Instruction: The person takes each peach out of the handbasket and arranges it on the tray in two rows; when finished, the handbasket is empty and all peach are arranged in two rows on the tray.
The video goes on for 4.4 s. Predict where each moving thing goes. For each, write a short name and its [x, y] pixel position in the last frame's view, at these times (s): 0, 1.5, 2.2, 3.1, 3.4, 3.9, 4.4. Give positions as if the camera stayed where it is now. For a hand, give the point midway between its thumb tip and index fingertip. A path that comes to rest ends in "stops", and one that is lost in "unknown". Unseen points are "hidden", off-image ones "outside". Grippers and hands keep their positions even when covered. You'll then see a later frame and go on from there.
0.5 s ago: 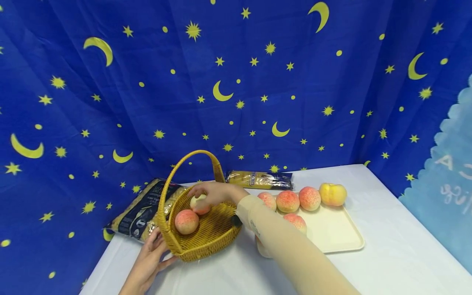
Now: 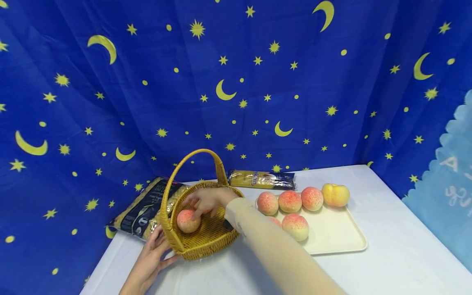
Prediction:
pink speckled peach: [188, 221] [192, 226] [193, 219] [212, 203] [226, 200] [246, 197] [277, 195]
right hand: [184, 213] [182, 229] [183, 220] [205, 202] [218, 200] [238, 195] [271, 191]

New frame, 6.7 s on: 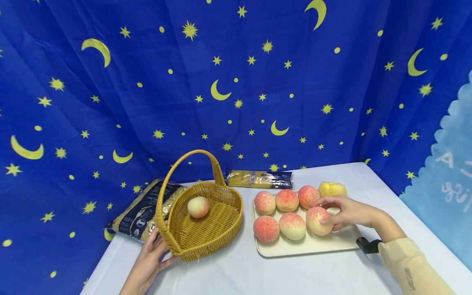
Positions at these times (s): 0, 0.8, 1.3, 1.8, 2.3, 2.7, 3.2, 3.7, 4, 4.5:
right hand: [316, 215] [315, 217] [314, 218] [315, 220] [312, 208] [290, 192] [257, 183] [234, 182] [221, 179] [203, 178]

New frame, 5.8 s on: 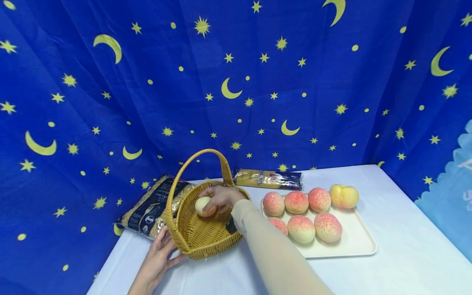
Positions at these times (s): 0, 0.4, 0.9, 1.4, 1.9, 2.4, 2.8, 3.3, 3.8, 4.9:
pale yellow and pink peach: [206, 206] [204, 208] [203, 209] [207, 207] [209, 198] [218, 187] [237, 181] [279, 174] [326, 185] [358, 219]
right hand: [199, 205] [197, 209] [195, 211] [197, 206] [200, 195] [210, 182] [229, 175] [273, 168] [319, 177] [355, 211]

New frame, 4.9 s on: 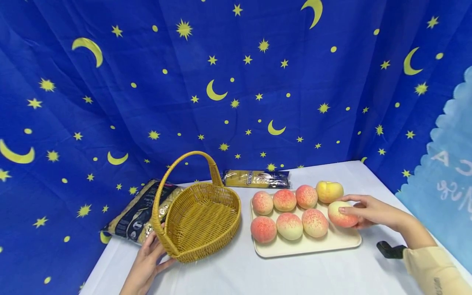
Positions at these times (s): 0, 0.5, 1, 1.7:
left hand: [164, 230] [164, 230] [165, 232] [158, 241]
right hand: [340, 206] [335, 211] [337, 216] [341, 217]

